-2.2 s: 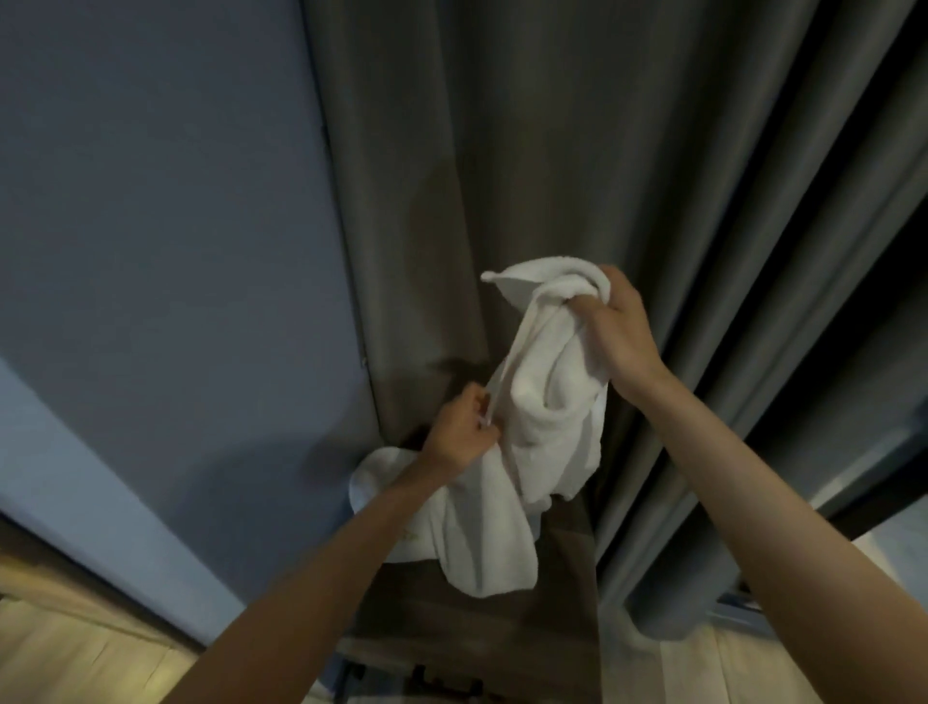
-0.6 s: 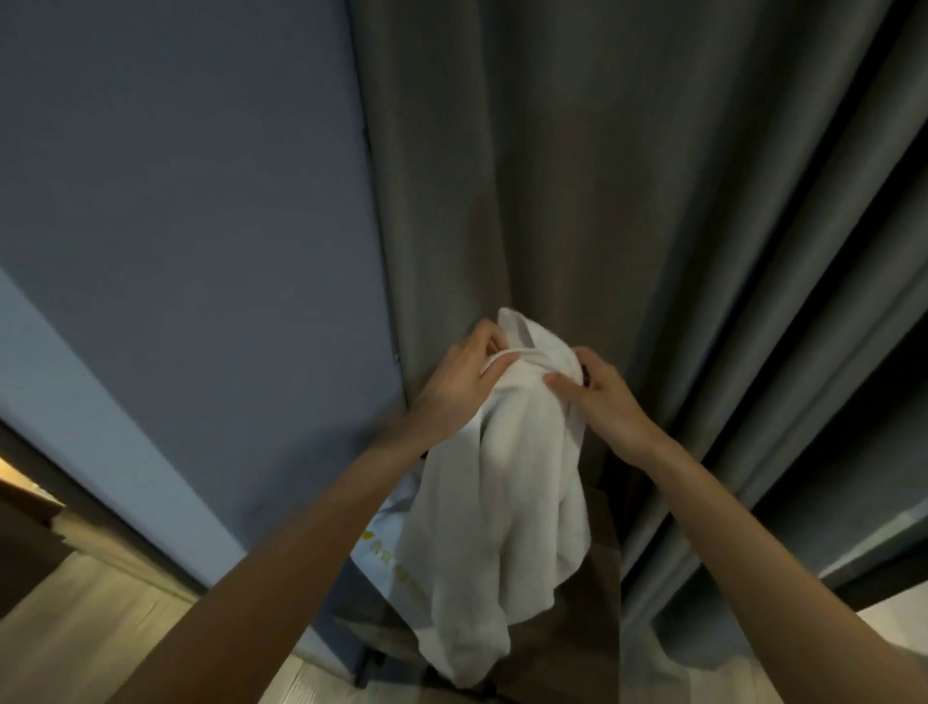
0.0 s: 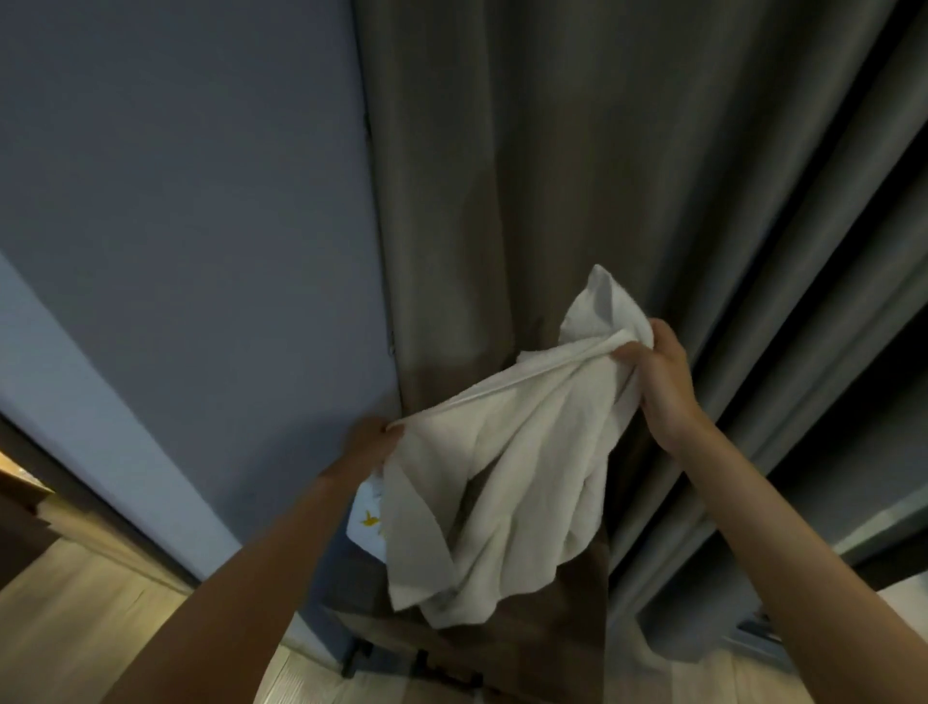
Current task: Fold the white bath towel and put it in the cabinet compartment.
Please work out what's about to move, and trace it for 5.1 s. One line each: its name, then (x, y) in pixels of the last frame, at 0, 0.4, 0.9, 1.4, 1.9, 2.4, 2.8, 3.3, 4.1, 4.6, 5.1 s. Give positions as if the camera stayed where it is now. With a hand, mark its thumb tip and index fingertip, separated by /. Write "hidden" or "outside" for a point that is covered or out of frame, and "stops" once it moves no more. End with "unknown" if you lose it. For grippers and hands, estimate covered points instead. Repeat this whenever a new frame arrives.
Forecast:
white bath towel: (508, 464) (501, 479) (505, 510) (511, 501) (505, 510) (512, 500) (511, 511) (501, 521) (500, 538) (506, 536) (489, 448)
left hand: (400, 424)/(392, 441) (483, 299)/(492, 307) (546, 365)/(548, 368) (443, 402)/(437, 400) (484, 351)/(490, 343) (466, 361)/(469, 359) (470, 373)/(470, 366) (489, 409)/(477, 388) (495, 414)/(486, 403) (502, 404)/(486, 395) (512, 223)/(488, 219)
right hand: (612, 344)/(619, 326) (587, 392)/(592, 375) (526, 406)/(532, 384) (578, 366)/(585, 346) (581, 393)/(573, 397) (622, 372)/(606, 370) (624, 336)/(615, 357) (531, 363)/(523, 370) (507, 406)/(491, 397) (517, 403)/(539, 391) (595, 372)/(610, 359)

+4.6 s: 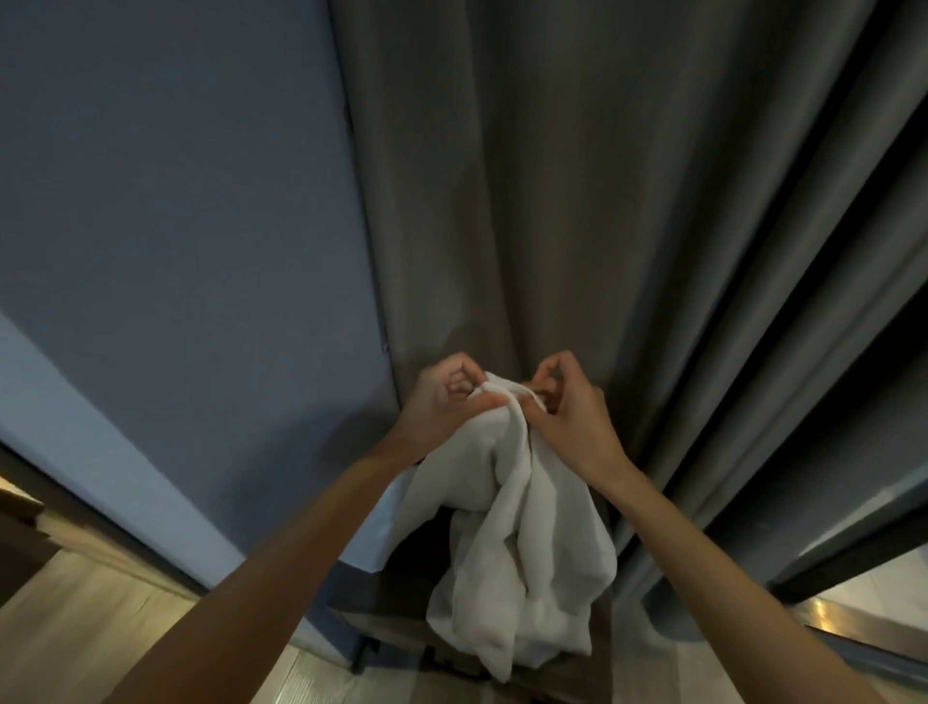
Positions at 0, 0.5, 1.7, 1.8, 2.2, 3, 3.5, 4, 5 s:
white bath towel: (508, 534) (486, 445) (462, 451) (463, 459) (441, 472) (545, 441) (590, 380) (570, 398) (528, 444)
left hand: (498, 400)/(481, 391) (501, 213)/(475, 209) (277, 168)/(255, 182) (302, 179)/(279, 192) (404, 219)/(377, 223) (482, 236)/(494, 248) (493, 103)/(502, 122) (479, 141)/(479, 145) (408, 312)/(400, 307)
right hand: (513, 398)/(535, 385) (592, 362)/(607, 348) (691, 281)/(682, 272) (679, 278)/(667, 269) (521, 390)/(529, 361) (581, 199)/(563, 182) (618, 181)/(635, 202) (574, 206)/(573, 192) (632, 329)/(628, 319)

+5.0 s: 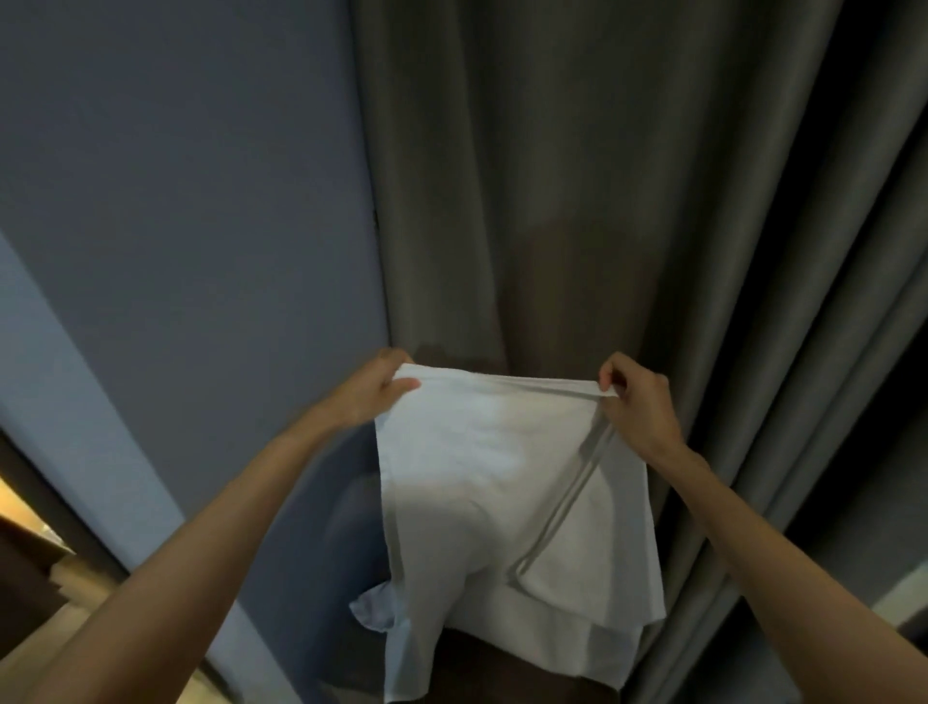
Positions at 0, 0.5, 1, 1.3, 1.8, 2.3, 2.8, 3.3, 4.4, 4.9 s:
white bath towel: (515, 508) (483, 492) (496, 485) (524, 468) (534, 432) (523, 485) (525, 512) (526, 560) (445, 441) (440, 506)
left hand: (411, 380)/(406, 376) (404, 284)/(414, 282) (370, 328)/(362, 324) (366, 315)/(370, 317) (378, 250)/(373, 250) (430, 332)/(443, 334) (391, 403)/(402, 405) (492, 480)/(515, 475) (470, 316)/(451, 311) (472, 407)/(464, 398)
right hand: (614, 403)/(607, 393) (603, 433)/(583, 391) (624, 373)/(614, 375) (655, 340)/(641, 332) (670, 297)/(663, 299) (630, 301)/(619, 298) (638, 383)/(627, 381) (554, 422)/(546, 429) (596, 368)/(605, 361) (469, 416)/(468, 406)

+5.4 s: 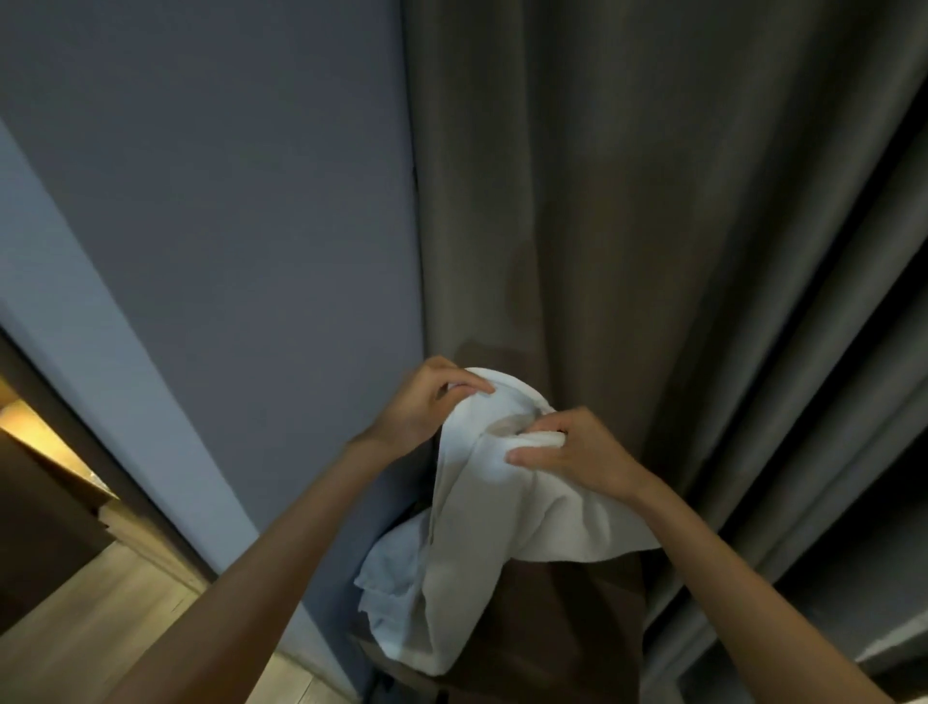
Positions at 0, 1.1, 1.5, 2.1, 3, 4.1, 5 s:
white bath towel: (486, 508) (495, 516) (470, 451) (548, 375) (576, 433) outside outside
left hand: (473, 387)/(493, 390) (467, 415)/(461, 408) (446, 310)/(446, 298) (389, 147)/(390, 172) (480, 206)/(466, 207) (378, 603)/(381, 577) outside
right hand: (505, 453)/(509, 448) (528, 441)/(527, 428) (586, 451)/(600, 408) (714, 154)/(753, 161) (744, 249)/(751, 225) outside outside

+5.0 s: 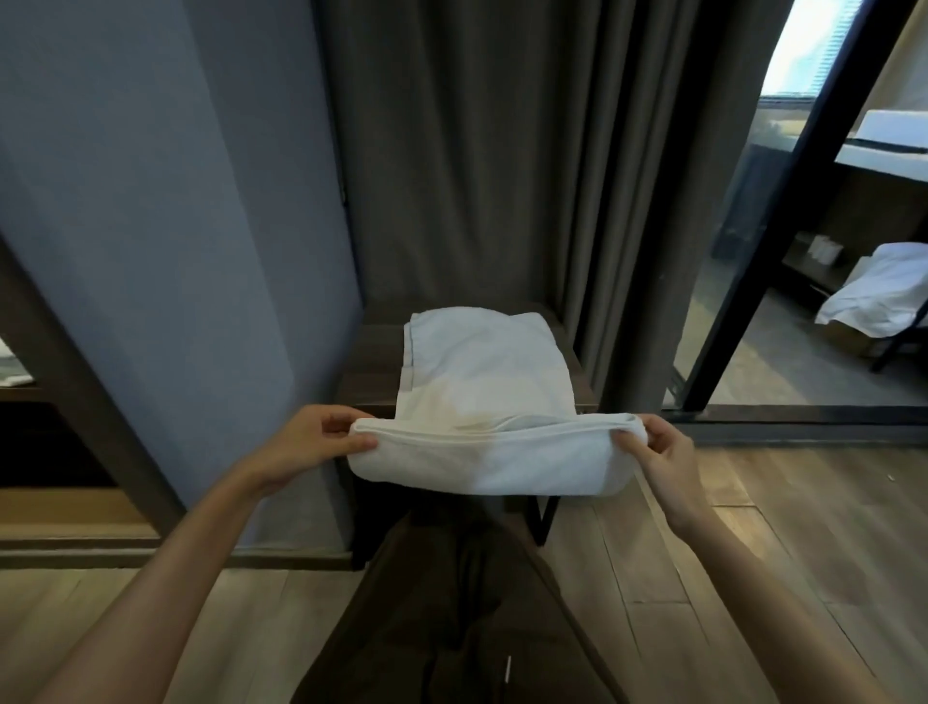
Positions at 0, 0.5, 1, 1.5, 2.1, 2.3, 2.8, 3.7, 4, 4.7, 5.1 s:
white bath towel: (490, 406) (484, 403) (483, 385) (482, 385) (474, 345) (473, 342) (472, 328) (474, 344) (472, 346) (474, 342) (477, 338)
left hand: (377, 439)/(385, 423) (396, 407)/(391, 418) (413, 374)/(406, 382) (420, 359)/(410, 362) (415, 308)/(412, 320) (412, 324)/(402, 342) (402, 326)/(398, 336) (398, 383)/(384, 387) (447, 411)/(452, 376) (414, 402)/(420, 379) (404, 344)/(392, 338)
right hand: (609, 432)/(611, 423) (576, 424)/(578, 422) (556, 373)/(554, 375) (539, 360)/(542, 367) (526, 311)/(530, 321) (527, 324)/(537, 341) (541, 315)/(546, 329) (543, 372)/(556, 364) (513, 430)/(491, 376) (530, 398)/(534, 378) (544, 347)/(569, 339)

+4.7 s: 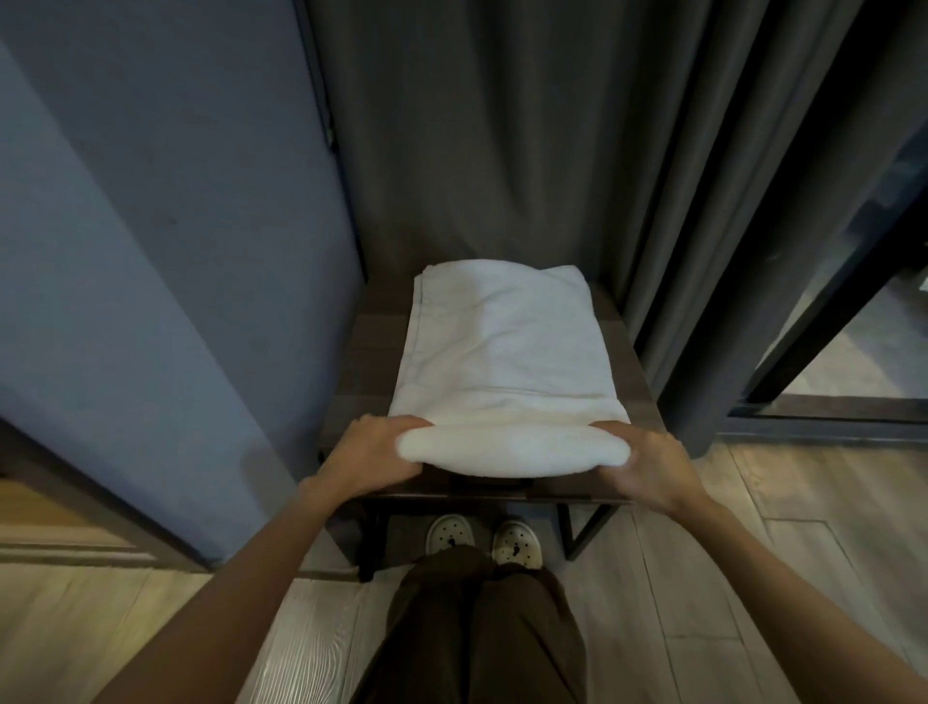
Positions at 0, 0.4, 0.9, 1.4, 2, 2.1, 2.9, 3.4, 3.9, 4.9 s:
white bath towel: (508, 372) (513, 371) (512, 366) (507, 362) (507, 361) (508, 360) (512, 398) (519, 374) (509, 357) (510, 357)
left hand: (422, 459)/(431, 421) (407, 380)/(391, 364) (427, 341)/(408, 349) (423, 349)/(396, 355) (472, 438)/(482, 363) (469, 440)/(483, 361) (443, 457)/(453, 398) (447, 330)/(405, 303) (433, 314)/(394, 314) (474, 324)/(459, 300)
right hand: (586, 461)/(591, 424) (614, 392)/(648, 374) (609, 355)/(631, 370) (595, 350)/(627, 347) (544, 439)/(537, 368) (546, 440)/(536, 367) (594, 462)/(594, 409) (604, 341)/(648, 329) (590, 317)/(621, 313) (563, 332)/(581, 310)

